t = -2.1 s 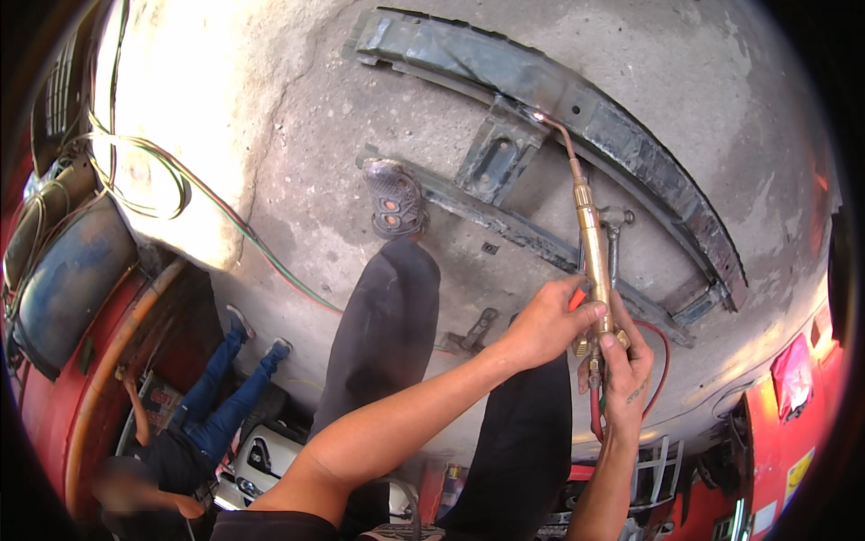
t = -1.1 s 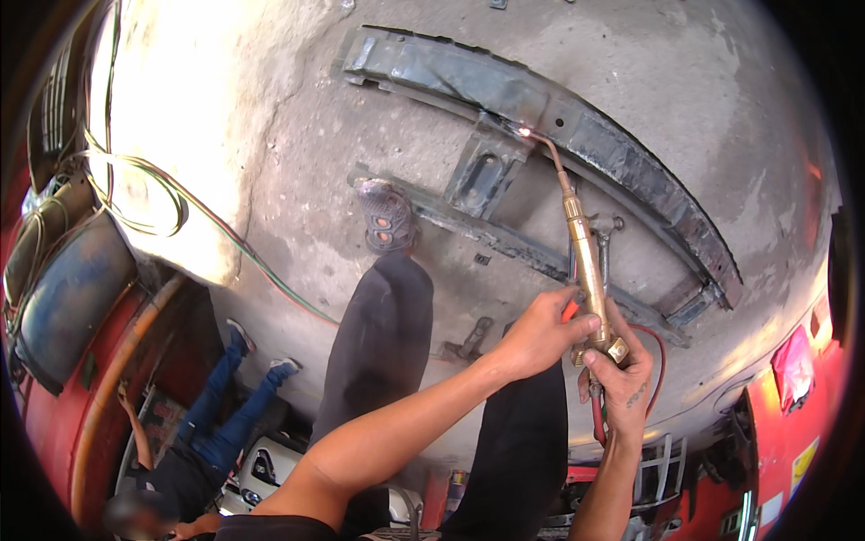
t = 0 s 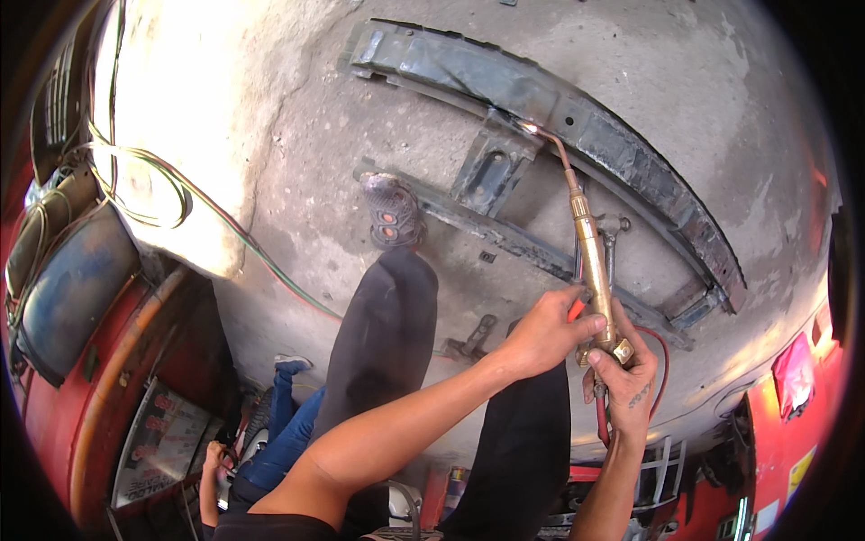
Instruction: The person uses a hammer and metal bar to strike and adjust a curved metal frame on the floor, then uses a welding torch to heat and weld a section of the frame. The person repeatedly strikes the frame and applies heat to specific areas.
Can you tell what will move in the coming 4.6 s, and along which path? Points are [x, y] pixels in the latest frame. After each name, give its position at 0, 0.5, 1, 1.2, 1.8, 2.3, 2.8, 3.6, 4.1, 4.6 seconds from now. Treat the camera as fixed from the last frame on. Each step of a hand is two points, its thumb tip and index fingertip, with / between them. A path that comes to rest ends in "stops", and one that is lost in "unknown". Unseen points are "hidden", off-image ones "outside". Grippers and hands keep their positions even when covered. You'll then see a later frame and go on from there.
right hand: [593, 352]/[609, 302] [597, 350]/[608, 305] [606, 344]/[608, 305] [605, 343]/[608, 304] [605, 343]/[609, 305] [610, 342]/[610, 303] stops

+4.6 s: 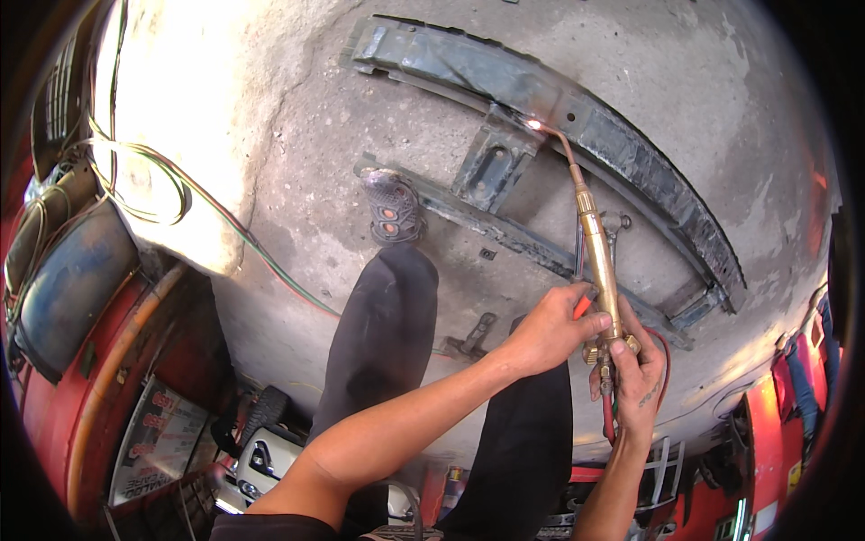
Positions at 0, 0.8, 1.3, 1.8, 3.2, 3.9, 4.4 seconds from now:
brass welding torch: [597, 258] [594, 259] [593, 260] [591, 260] [583, 261] [580, 263] [575, 263]
small orange lighter: [582, 306] [579, 304] [578, 304] [575, 304] [569, 303] [565, 304] [560, 303]
left hand: [607, 317]/[602, 302] [604, 315]/[599, 302] [601, 315]/[597, 303] [600, 314]/[594, 306] [586, 320]/[579, 315] [581, 318]/[575, 313] [575, 319]/[569, 312]
right hand: [617, 340]/[617, 299] [610, 340]/[612, 299] [606, 341]/[610, 300] [605, 342]/[609, 300] [590, 346]/[599, 302] [582, 347]/[593, 304] [577, 348]/[588, 305]

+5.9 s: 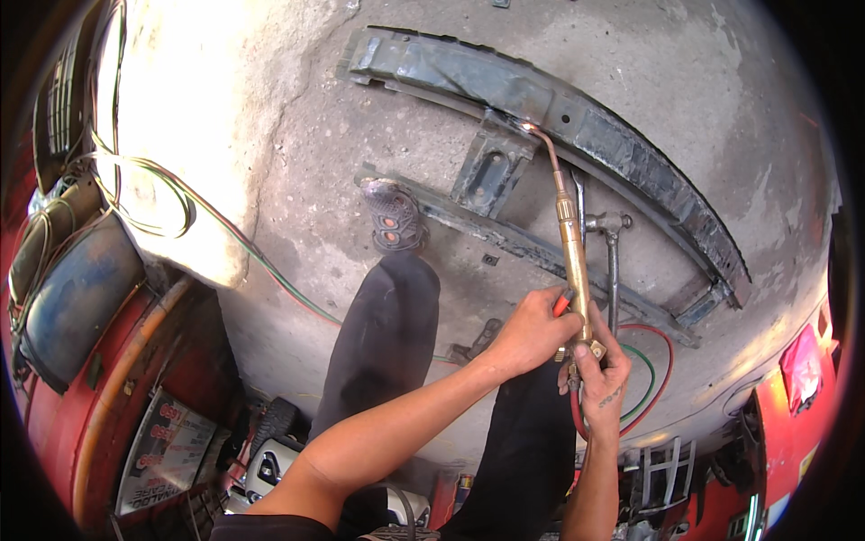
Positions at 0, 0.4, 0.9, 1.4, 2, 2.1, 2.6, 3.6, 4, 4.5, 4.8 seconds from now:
right hand: [578, 347]/[588, 305] [576, 347]/[588, 307] [576, 347]/[588, 307] [573, 347]/[587, 309] [571, 350]/[586, 309] [572, 350]/[587, 310] [574, 347]/[586, 310] [568, 358]/[584, 314] [557, 350]/[574, 310] stops

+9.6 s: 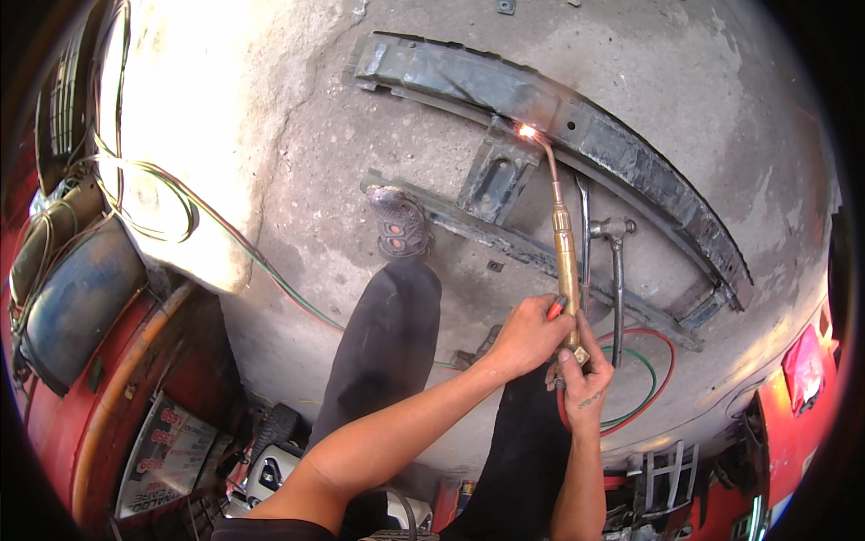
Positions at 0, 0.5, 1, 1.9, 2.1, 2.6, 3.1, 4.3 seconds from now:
left hand: [565, 318]/[555, 326] [583, 315]/[573, 321] [590, 312]/[583, 318] [587, 312]/[581, 320] [585, 312]/[578, 319] [580, 313]/[574, 317] stops
right hand: [561, 354]/[576, 314] [581, 350]/[591, 310] [585, 352]/[598, 308] [583, 353]/[597, 310] [580, 351]/[593, 309] stops

